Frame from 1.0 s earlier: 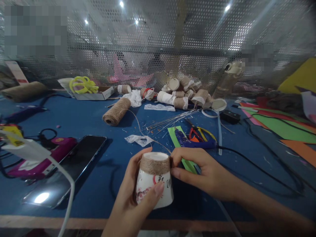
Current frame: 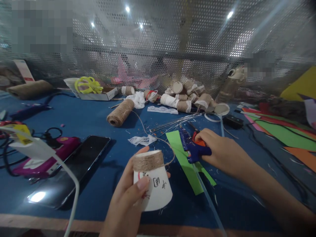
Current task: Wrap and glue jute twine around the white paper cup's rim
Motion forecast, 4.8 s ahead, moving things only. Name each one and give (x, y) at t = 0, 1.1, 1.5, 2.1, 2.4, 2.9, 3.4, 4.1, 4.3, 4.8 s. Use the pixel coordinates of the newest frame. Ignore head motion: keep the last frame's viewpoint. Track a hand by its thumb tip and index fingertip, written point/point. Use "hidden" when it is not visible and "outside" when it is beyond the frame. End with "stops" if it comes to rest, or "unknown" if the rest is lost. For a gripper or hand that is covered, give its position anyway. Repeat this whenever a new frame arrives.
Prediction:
white paper cup with twine band: (152, 180) (149, 175) (151, 177) (153, 177) (154, 177) (156, 177) (157, 176) (152, 176) (136, 168) (145, 175)
blue hot glue gun: (193, 147) (212, 164) (213, 163) (215, 164) (217, 165) (218, 166) (218, 168) (218, 162) (215, 153) (194, 149)
left hand: (148, 172)/(147, 149) (140, 164)/(151, 157) (145, 163)/(155, 149) (147, 163)/(151, 147) (150, 163)/(150, 149) (153, 165)/(149, 149) (156, 166)/(146, 148) (146, 163)/(140, 143) (126, 158)/(136, 141) (137, 163)/(143, 142)
right hand: (204, 150)/(199, 145) (193, 167)/(206, 171) (195, 166)/(209, 170) (197, 167)/(211, 170) (198, 167)/(212, 171) (195, 166)/(213, 171) (194, 169)/(211, 172) (197, 164)/(211, 170) (200, 155)/(206, 159) (198, 153)/(188, 141)

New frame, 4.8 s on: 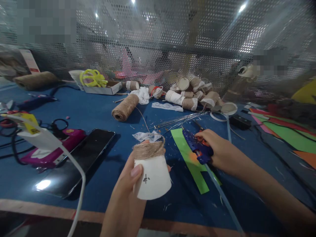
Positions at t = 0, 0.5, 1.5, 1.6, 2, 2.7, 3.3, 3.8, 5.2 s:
white paper cup with twine band: (152, 170) (158, 173) (163, 175) (162, 175) (163, 180) (165, 182) (166, 180) (167, 180) (156, 194)
blue hot glue gun: (198, 147) (194, 150) (186, 139) stops
strand of jute twine: (151, 132) (151, 132) (187, 169) (186, 170) (184, 165) (183, 167) (181, 151) (180, 149) (182, 160)
white lace scrap: (147, 136) (147, 136) (147, 136) (147, 136) (147, 136) (147, 136) (147, 136) (147, 136) (163, 145)
left hand: (144, 158)/(148, 137) (152, 164)/(153, 145) (165, 165)/(150, 145) (162, 164)/(148, 146) (163, 166)/(154, 149) (165, 169)/(156, 149) (175, 174)/(160, 148) (172, 169)/(159, 151) (161, 198)/(148, 155)
right hand: (202, 152)/(193, 139) (201, 155)/(193, 140) (198, 173)/(199, 177) (195, 172)/(197, 177) (190, 164)/(192, 171) (185, 167)/(188, 174) (183, 171)/(186, 178) (184, 171)/(189, 179) (181, 151)/(179, 155)

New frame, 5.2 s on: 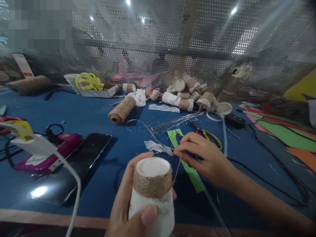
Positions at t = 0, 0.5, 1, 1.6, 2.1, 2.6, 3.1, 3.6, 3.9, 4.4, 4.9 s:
white paper cup with twine band: (153, 196) (152, 196) (151, 196) (151, 173) (157, 171) (154, 168) (153, 168) (155, 170) (156, 170) stops
blue hot glue gun: (185, 146) hidden hidden (190, 151) (194, 148) (224, 129) (221, 158) (222, 159) (224, 159) (227, 162) (229, 166)
strand of jute twine: (178, 161) (174, 146) (176, 139) (149, 130) stops
right hand: (177, 152)/(175, 156) (162, 142)/(153, 142) (168, 137)/(158, 137) (204, 157)/(192, 149) (207, 155)/(200, 148) (202, 136)/(205, 142) (194, 160)/(210, 166) (196, 158)/(215, 164) (196, 158)/(216, 164) (200, 162)/(220, 165) (205, 164)/(221, 167)

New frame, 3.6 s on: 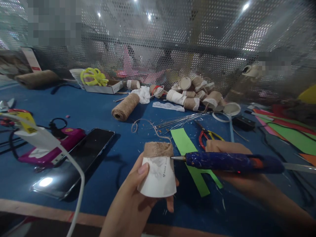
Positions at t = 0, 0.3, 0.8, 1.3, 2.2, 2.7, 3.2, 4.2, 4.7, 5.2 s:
white paper cup with twine band: (159, 170) (160, 170) (161, 171) (162, 171) (163, 170) (153, 167) (159, 171) (161, 178) (161, 180) (161, 181)
blue hot glue gun: (231, 163) (233, 163) (237, 166) (240, 171) (241, 177) (210, 150) (193, 145) (187, 137) stops
strand of jute twine: (154, 128) (154, 128) (154, 128) (154, 128) (154, 128) (154, 128) (154, 128) (193, 173) (186, 165) (183, 168)
left hand: (153, 158)/(163, 151) (155, 160)/(162, 148) (159, 163)/(153, 145) (166, 164)/(151, 143) (167, 165)/(149, 144) (146, 157)/(148, 139) (158, 164)/(150, 144) (162, 168)/(149, 148) (155, 170)/(154, 149) (151, 171)/(155, 148)
right hand: (202, 160)/(222, 168) (202, 160)/(223, 167) (207, 164)/(229, 169) (212, 167)/(230, 171) (210, 170)/(230, 172) (208, 150)/(208, 149) (201, 147)/(193, 134) (211, 176)/(209, 181) (195, 164)/(199, 171) (187, 170)/(190, 176)

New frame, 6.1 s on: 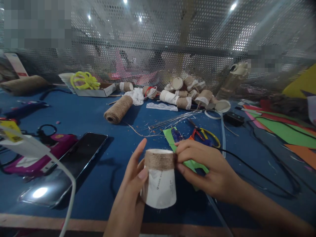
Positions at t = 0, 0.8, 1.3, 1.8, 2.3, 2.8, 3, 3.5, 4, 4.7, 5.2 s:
white paper cup with twine band: (159, 178) (152, 179) (147, 179) (149, 180) (151, 176) (147, 176) (146, 176) (149, 177) (151, 177) (154, 177) (152, 172)
blue hot glue gun: (177, 136) (177, 136) (186, 144) (188, 145) (203, 126) (216, 156) (218, 162) (218, 163) (219, 165) (221, 168) (225, 167)
strand of jute twine: (159, 135) (166, 141) (151, 130) stops
left hand: (150, 158)/(149, 143) (158, 172)/(146, 149) (150, 173)/(140, 148) (152, 175)/(142, 148) (149, 167)/(143, 147) (139, 161)/(147, 148) (138, 159)/(150, 149) (140, 162)/(145, 143) (138, 163)/(146, 147) (141, 162)/(146, 149) (148, 165)/(142, 147)
right hand: (178, 166)/(180, 172) (182, 159)/(180, 164) (195, 149)/(185, 137) (195, 152)/(191, 144) (201, 136)/(201, 130) (192, 160)/(205, 165) (190, 163)/(208, 168) (190, 165)/(209, 168) (192, 166)/(210, 168) (193, 168)/(210, 169) (198, 167)/(214, 168)

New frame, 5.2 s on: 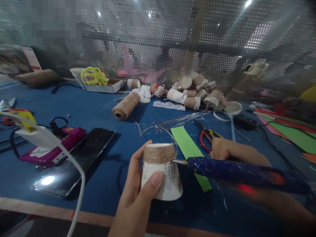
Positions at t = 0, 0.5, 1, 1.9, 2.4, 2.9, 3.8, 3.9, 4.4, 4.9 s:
blue hot glue gun: (241, 173) (242, 175) (242, 180) (245, 178) (244, 179) (243, 180) (245, 176) (245, 178) (246, 176) (244, 174)
left hand: (158, 164)/(149, 145) (163, 162)/(148, 145) (168, 163)/(149, 144) (169, 165)/(148, 143) (172, 168)/(148, 143) (172, 164)/(147, 143) (168, 167)/(149, 143) (168, 167)/(151, 144) (160, 163)/(154, 144) (154, 164)/(155, 146)
right hand: (209, 170)/(227, 173) (211, 171)/(229, 173) (212, 178)/(227, 176) (215, 174)/(229, 174) unknown

